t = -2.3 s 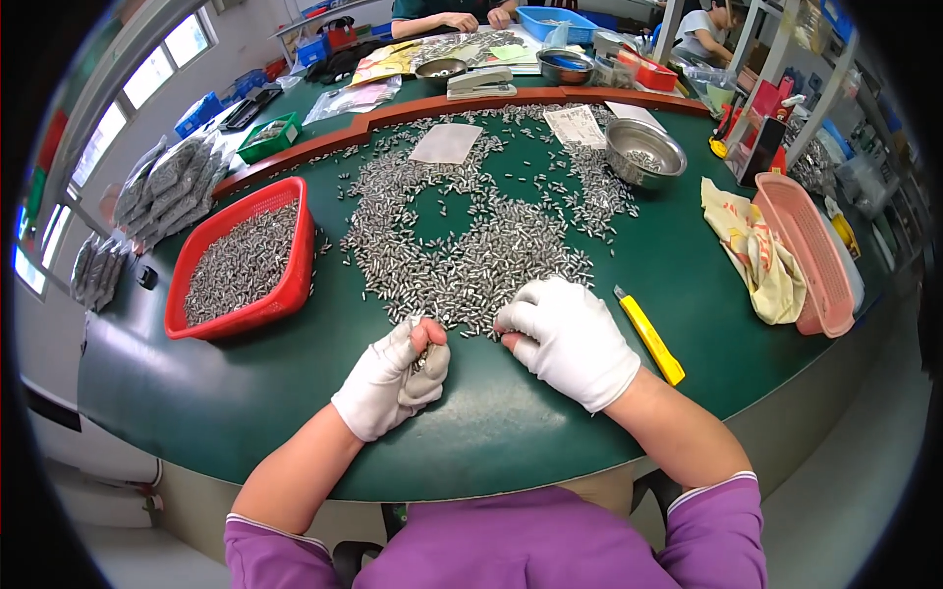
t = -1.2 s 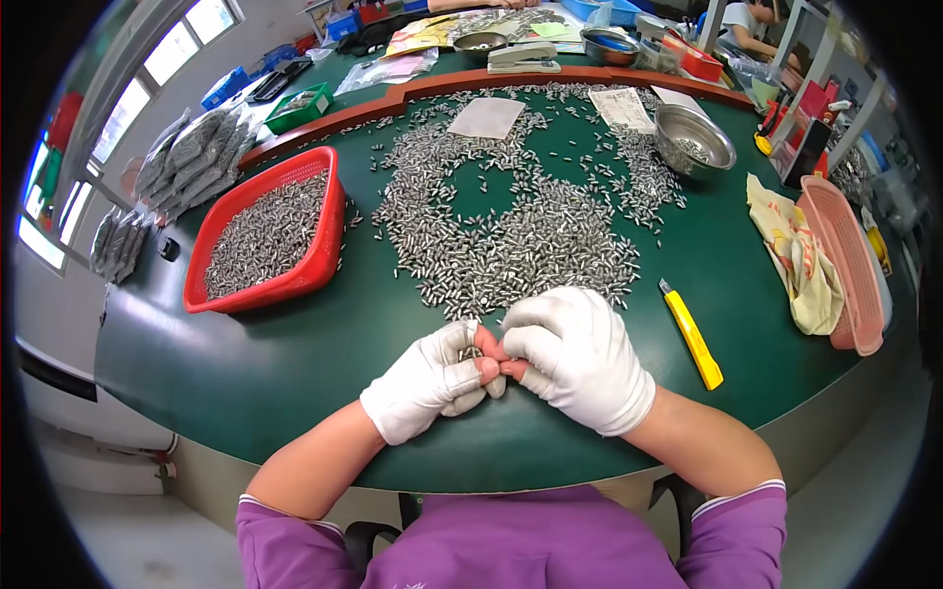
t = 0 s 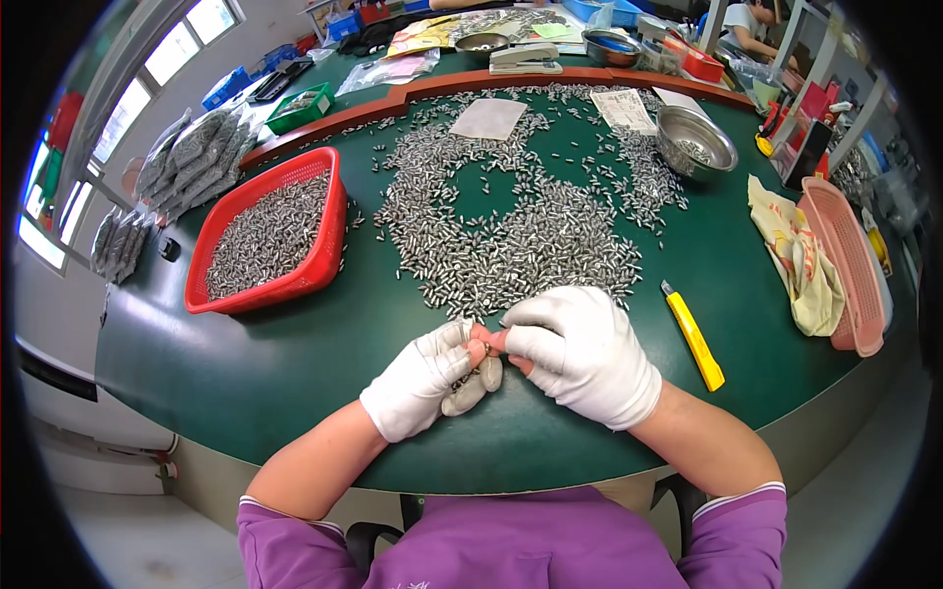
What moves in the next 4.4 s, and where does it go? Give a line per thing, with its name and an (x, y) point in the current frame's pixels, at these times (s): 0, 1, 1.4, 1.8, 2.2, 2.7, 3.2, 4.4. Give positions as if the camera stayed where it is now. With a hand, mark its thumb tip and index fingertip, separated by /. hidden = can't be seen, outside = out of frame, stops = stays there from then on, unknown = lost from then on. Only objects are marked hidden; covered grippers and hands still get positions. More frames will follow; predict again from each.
yellow utility knife: (693, 337) (693, 337) (693, 337) (693, 337) (693, 337) (693, 337) (693, 337) (613, 459)
handful of small silver metal parts: (463, 377) (458, 366) (455, 345) (284, 245) (284, 234) hidden hidden hidden
small silver metal part: hidden hidden hidden hidden hidden (532, 313) (514, 352) (504, 425)
left hand: (477, 340)/(498, 351) (463, 333)/(478, 338) (446, 312)/(474, 317) (289, 230)/(279, 223) (247, 213)/(273, 189) (371, 262)/(431, 228) (509, 354)/(506, 344) (487, 434)/(488, 428)
right hand: (524, 358)/(511, 340) (528, 339)/(530, 321) (541, 320)/(549, 307) (541, 321)/(545, 312) (544, 310)/(544, 300) (539, 324)/(539, 308) (519, 358)/(517, 338) (620, 484)/(628, 423)

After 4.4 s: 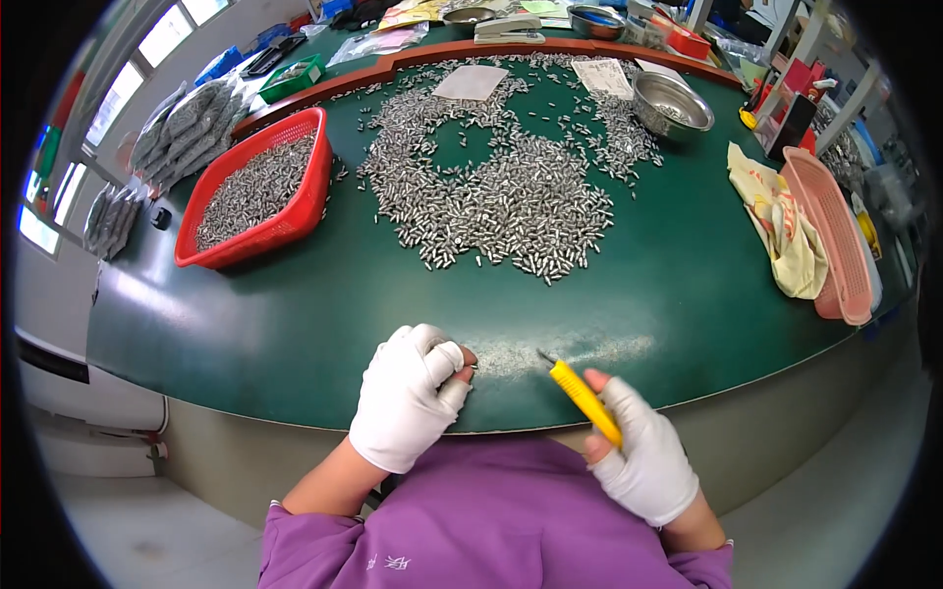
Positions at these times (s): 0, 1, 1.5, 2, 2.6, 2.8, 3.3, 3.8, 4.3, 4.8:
yellow utility knife: (585, 401) (508, 408) (506, 409) (568, 365) (692, 293) stops
left hand: (458, 376)/(458, 368) (455, 389)/(446, 381) (457, 391)/(452, 385) (447, 381)/(440, 374) (439, 276)/(449, 259) (445, 281)/(452, 272) (447, 266)/(443, 254) (429, 251)/(435, 248) (466, 286)/(473, 280) (449, 269)/(459, 283)
right hand: (593, 428)/(600, 365) (535, 466)/(516, 395) (543, 466)/(513, 396) (602, 408)/(580, 346) (567, 411)/(557, 386) (580, 416)/(579, 388) (786, 366)/(798, 374) (495, 274)/(494, 260) (483, 285)/(479, 269) (480, 286)/(473, 265)

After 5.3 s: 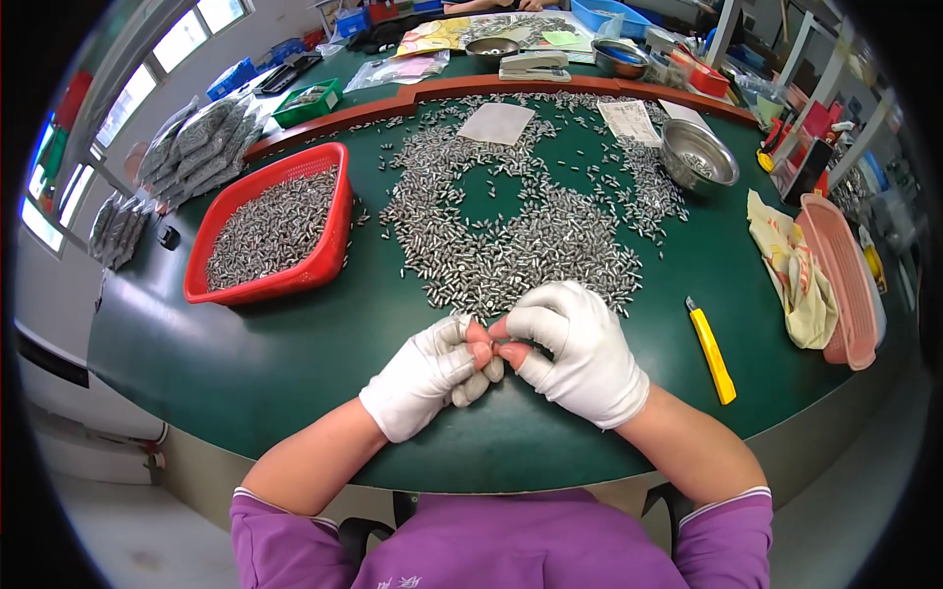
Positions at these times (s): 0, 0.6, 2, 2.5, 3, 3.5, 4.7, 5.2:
small silver metal part: hidden hidden hidden hidden hidden (499, 339) (485, 338) (460, 336)
left hand: (482, 341)/(485, 349) (495, 361)/(481, 350) (471, 332)/(487, 338) (467, 331)/(481, 331) (462, 333)/(471, 325) (480, 341)/(492, 337) (478, 335)/(486, 334) (476, 343)/(468, 337)
right hand: (510, 350)/(507, 329) (506, 358)/(504, 340) (508, 352)/(504, 332) (523, 330)/(518, 315) (531, 332)/(530, 319) (513, 340)/(515, 328) (526, 329)/(523, 314) (574, 310)/(576, 286)

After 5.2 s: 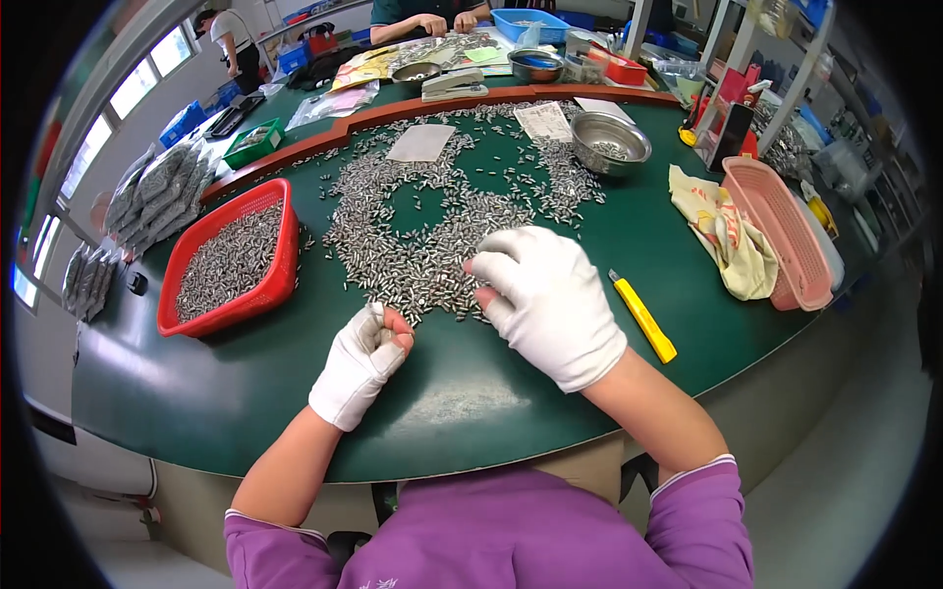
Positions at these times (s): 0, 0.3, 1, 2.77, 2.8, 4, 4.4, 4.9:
yellow utility knife: (642, 317) (643, 318) (525, 444) (612, 285) (604, 288) stops
small silver metal part: (398, 334) (457, 413) (458, 412) (400, 316) (402, 319) hidden hidden hidden
left hand: (412, 338)/(406, 335) (452, 416)/(446, 412) (451, 422)/(445, 411) (395, 299)/(406, 325) (396, 302)/(407, 326) (441, 332)/(445, 332) (463, 359)/(467, 352) (466, 353)/(470, 349)
right hand: (491, 294)/(488, 272) (636, 334)/(652, 300) (547, 480)/(534, 426) (615, 317)/(612, 277) (599, 319)/(595, 277) (464, 278)/(449, 248) (358, 230)/(354, 185) (367, 220)/(375, 211)

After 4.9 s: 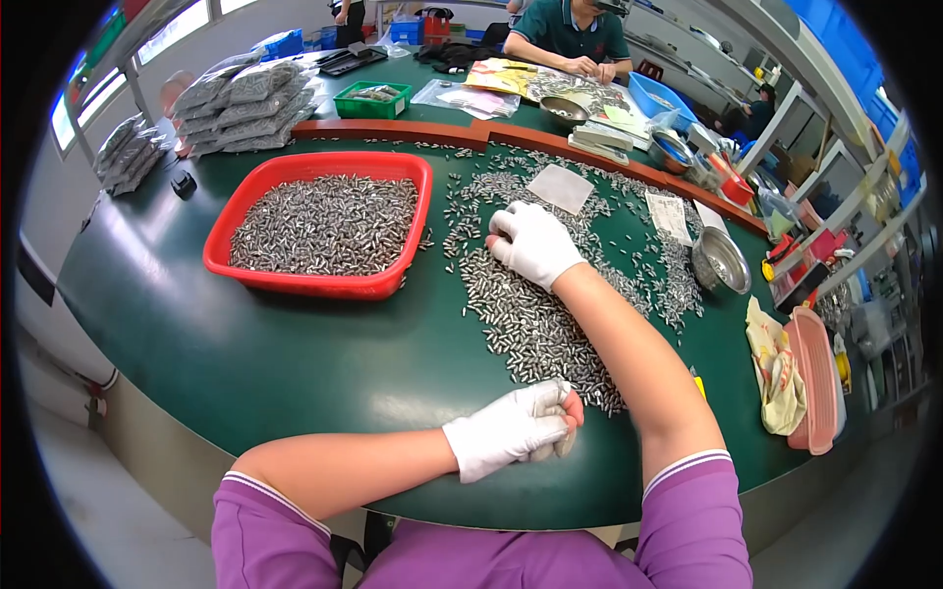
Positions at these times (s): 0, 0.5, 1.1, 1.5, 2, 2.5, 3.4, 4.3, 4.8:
left hand: (580, 425)/(578, 420) (574, 425)/(574, 425) (558, 410)/(561, 408) (544, 388)/(556, 397) (549, 394)/(554, 399) (559, 416)/(555, 410) (559, 417)/(552, 410) (561, 414)/(553, 411) (555, 407)/(550, 411)
right hand: (489, 242)/(496, 235) (574, 333)/(566, 322) (607, 367)/(604, 352) (606, 374)/(609, 366) (590, 374)/(599, 367) (561, 428)/(566, 408) (566, 419)/(577, 407) (568, 418)/(576, 401) (577, 406)/(582, 391)

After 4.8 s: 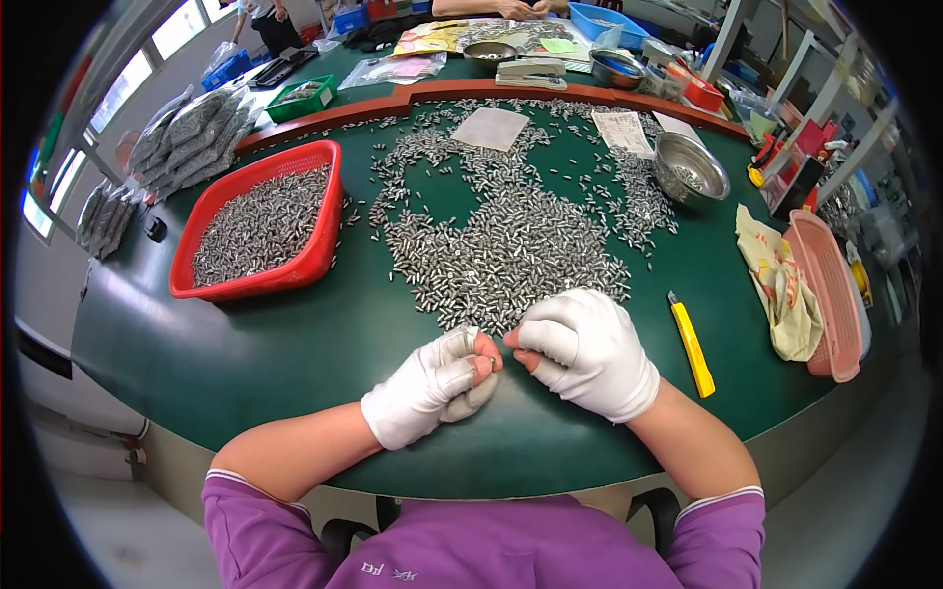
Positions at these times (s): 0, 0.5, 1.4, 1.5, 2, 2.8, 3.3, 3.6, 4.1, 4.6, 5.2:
yellow utility knife: (691, 345) (694, 343) (531, 466) (527, 464) (523, 467) (675, 355) (677, 364) stops
small silver metal part: (492, 364) (478, 419) (483, 434) (485, 434) (485, 437) (446, 416) hidden hidden hidden hidden hidden
left hand: (490, 359)/(493, 364) (468, 424)/(464, 417) (469, 440)/(468, 432) (469, 441)/(467, 433) (477, 443)/(469, 441) (447, 401)/(447, 419) (470, 316)/(479, 333) (485, 347)/(492, 345) (485, 345)/(490, 352) (483, 339)/(488, 348) (487, 347)/(498, 344)
right hand: (525, 355)/(520, 338) (674, 348)/(693, 316) (555, 507)/(537, 459) (551, 507)/(532, 458) (550, 509)/(530, 460) (674, 391)/(677, 349) (518, 347)/(521, 340) (507, 346)/(510, 333) (515, 353)/(511, 339) (531, 335)/(533, 331) (510, 352)/(515, 337)

